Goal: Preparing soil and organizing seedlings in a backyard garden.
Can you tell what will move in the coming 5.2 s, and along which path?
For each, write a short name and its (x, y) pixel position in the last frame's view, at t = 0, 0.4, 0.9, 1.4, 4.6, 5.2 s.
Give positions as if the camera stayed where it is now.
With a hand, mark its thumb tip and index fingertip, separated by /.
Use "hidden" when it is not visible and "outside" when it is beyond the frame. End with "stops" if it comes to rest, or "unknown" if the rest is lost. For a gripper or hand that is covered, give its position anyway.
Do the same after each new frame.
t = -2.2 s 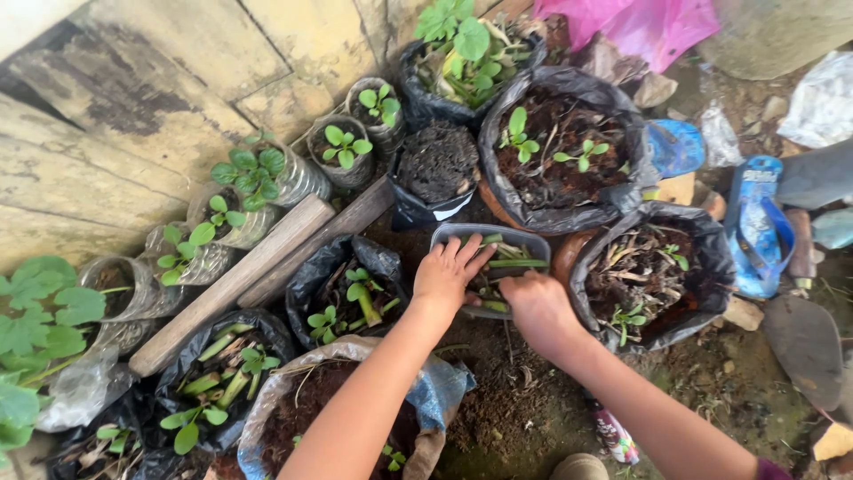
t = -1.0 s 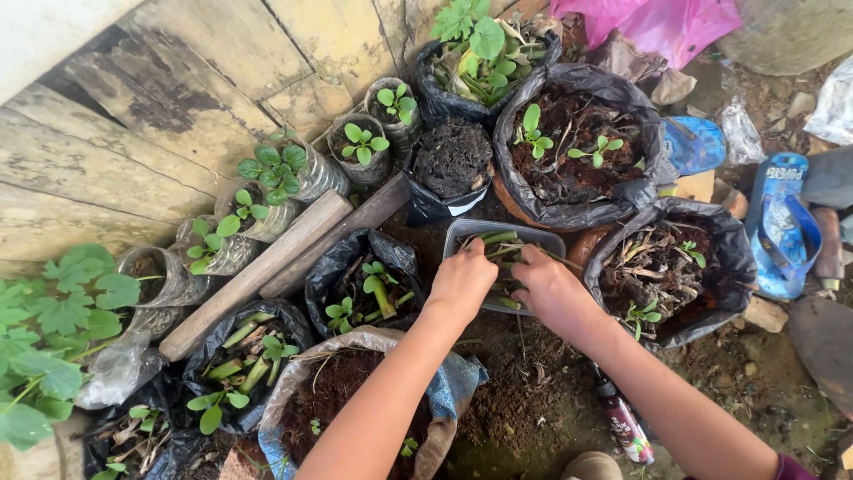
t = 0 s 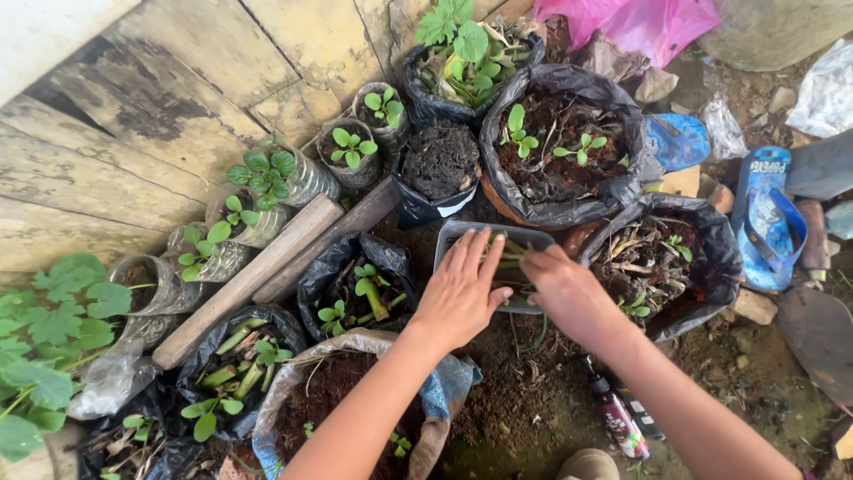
clear rectangular plastic tub: (494, 267) (494, 267) (489, 270) (489, 275) (512, 276) (512, 276)
bunch of cut green stems: (508, 264) (509, 268) (505, 270) (510, 271) (510, 271) (530, 283)
left hand: (505, 291)/(490, 246) (500, 283)/(496, 250) (486, 282)/(495, 255) (534, 293)/(510, 238) (531, 277)/(509, 213) (503, 301)/(510, 257)
right hand: (534, 304)/(525, 267) (552, 274)/(532, 261) (536, 289)/(545, 292) (551, 290)/(553, 263) unknown

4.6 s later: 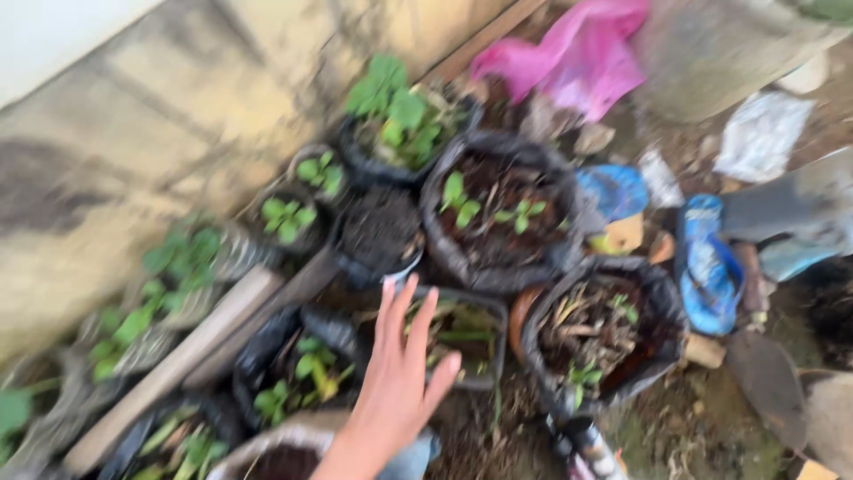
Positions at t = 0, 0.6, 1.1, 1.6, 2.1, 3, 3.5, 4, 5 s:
clear rectangular plastic tub: (446, 339) (446, 339) (446, 339) (446, 339) (446, 339) (431, 353) (430, 363) (426, 362) (423, 372)
bunch of cut green stems: (453, 336) (464, 364) (437, 392) (437, 392) (437, 392) (437, 392) (437, 392) (437, 392) hidden
dark clump of compost: hidden hidden hidden hidden outside (433, 344) (426, 354) stops
left hand: (457, 369)/(429, 302) (438, 386)/(440, 341) (523, 431)/(513, 354) (562, 442)/(559, 367) (520, 410)/(515, 334) (392, 341)/(377, 333) (373, 357)/(369, 341) (375, 374)/(397, 329) (453, 452)/(472, 408)

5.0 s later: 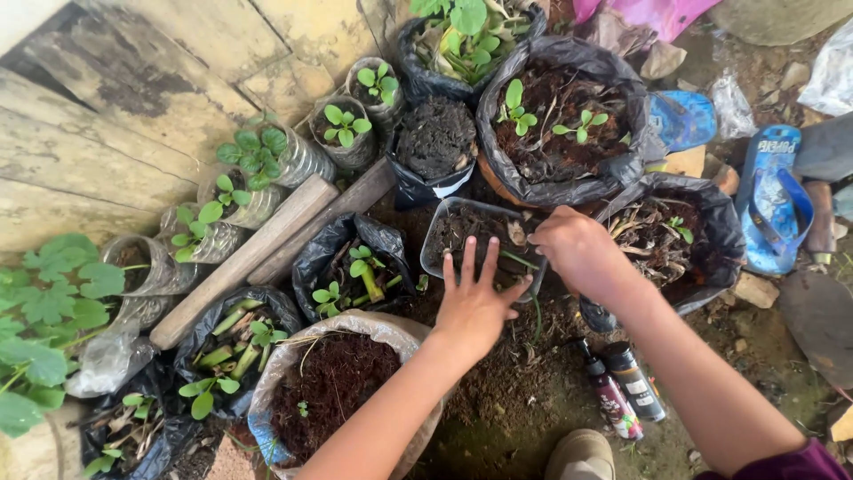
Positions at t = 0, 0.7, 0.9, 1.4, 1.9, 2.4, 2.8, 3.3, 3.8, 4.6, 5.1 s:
small dark clump of compost: hidden hidden hidden hidden outside (531, 279) (508, 267) (490, 262) (490, 262) (490, 262) hidden
large fibrous clump of compost: hidden hidden hidden hidden hidden hidden hidden hidden hidden (744, 295) (482, 254)
left hand: (512, 314)/(531, 280) (528, 287)/(534, 280) (527, 281)/(542, 274) (561, 279)/(575, 264) (600, 256)/(618, 226) (486, 278)/(489, 263) (494, 297)/(498, 281) (607, 300)/(619, 278) (662, 316)/(678, 293) (651, 294)/(630, 215) (440, 251)/(440, 235)
right hand: (549, 250)/(538, 239) (791, 282)/(797, 271) outside outside outside (553, 295)/(562, 253) (525, 292)/(524, 278) outside outside (828, 338)/(814, 291) (528, 252)/(516, 226)

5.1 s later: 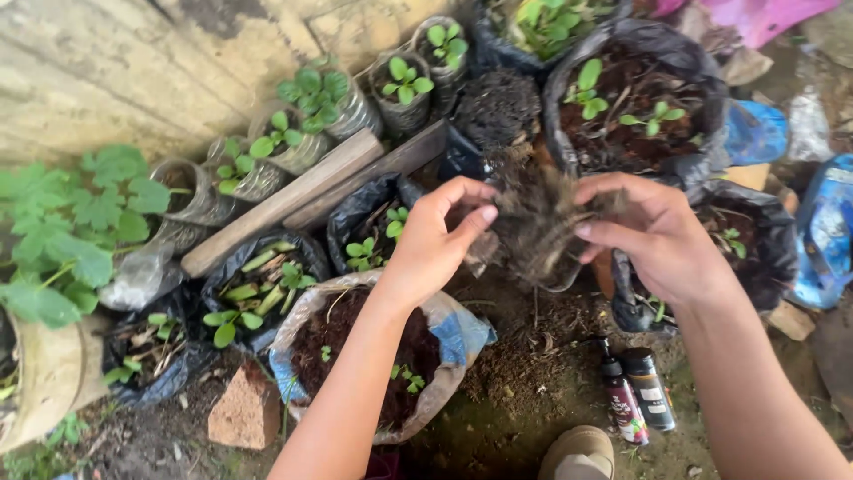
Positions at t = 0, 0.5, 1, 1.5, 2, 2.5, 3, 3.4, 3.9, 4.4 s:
large fibrous clump of compost: (537, 224) (526, 244) (565, 286) (644, 298) (537, 243) (583, 199) (556, 210) (532, 218) (509, 229) (520, 245)
clod with pale dry leaf: hidden hidden (521, 350) (546, 385) (512, 404) stops
left hand: (495, 214)/(496, 199) (499, 246)/(506, 239) (529, 320)/(531, 315) (524, 392)/(527, 379) (512, 353)/(520, 343) (487, 237)/(483, 190) (478, 217)/(485, 192) (479, 217)/(486, 195) (478, 215)/(483, 198) (472, 263)/(486, 242)
right hand: (585, 229)/(577, 200) (538, 249)/(534, 221) (595, 293)/(595, 267) (675, 304)/(669, 278) (539, 261)/(544, 235) (593, 214)/(605, 182) (573, 221)/(589, 190) (528, 235)/(549, 207) (500, 266)/(496, 245) (517, 271)/(521, 249)

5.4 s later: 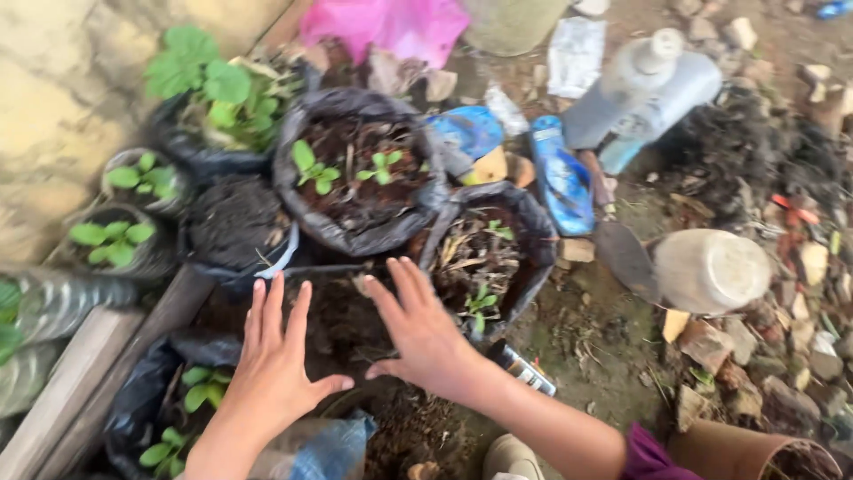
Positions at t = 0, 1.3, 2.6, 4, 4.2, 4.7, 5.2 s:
clod with pale dry leaf: (422, 471) (422, 471) (422, 471) (413, 444) (387, 348) (357, 317) (355, 314)
left hand: (346, 377)/(307, 274) (317, 383)/(260, 285) (337, 360)/(331, 302) (323, 339)/(294, 284) (318, 323)/(304, 283) (352, 331)/(331, 310) (347, 332)/(311, 304)
right hand: (373, 374)/(367, 277) (451, 301)/(441, 286) (374, 366)/(365, 360) (419, 461)/(407, 429) (398, 360)/(386, 355) (389, 346)/(387, 303) (391, 353)/(394, 321)

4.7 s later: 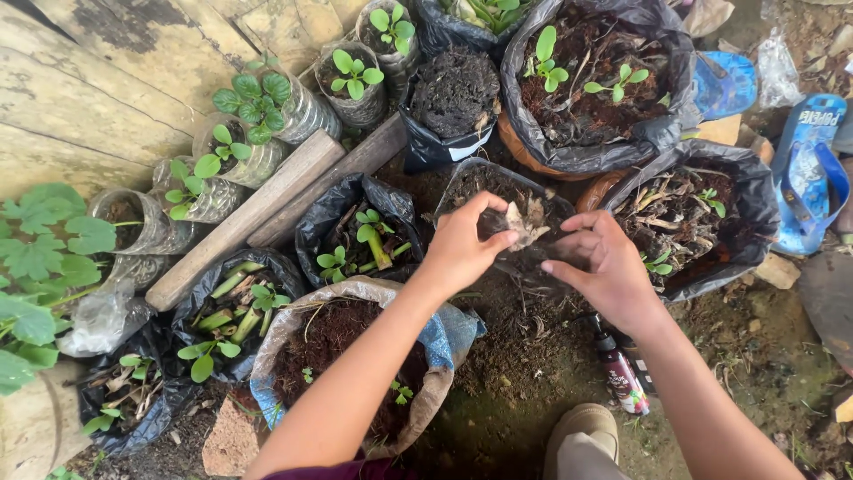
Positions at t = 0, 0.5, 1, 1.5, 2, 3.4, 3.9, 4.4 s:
clod with pale dry leaf: (529, 227) (528, 224) (526, 223) (525, 222) (524, 222) (502, 233) (502, 238) (518, 235)
left hand: (522, 236)/(509, 210) (512, 236)/(491, 197) (513, 242)/(510, 188) (529, 258)/(531, 201) (523, 246)/(523, 183) (468, 260)/(474, 217) (476, 259)/(480, 223) (493, 256)/(506, 234)
right hand: (547, 268)/(560, 228) (555, 272)/(576, 243) (532, 273)/(546, 265) (555, 262)/(559, 256) (558, 269)/(558, 250) (503, 273)/(499, 230) (502, 278)/(502, 230) (545, 270)/(547, 259)

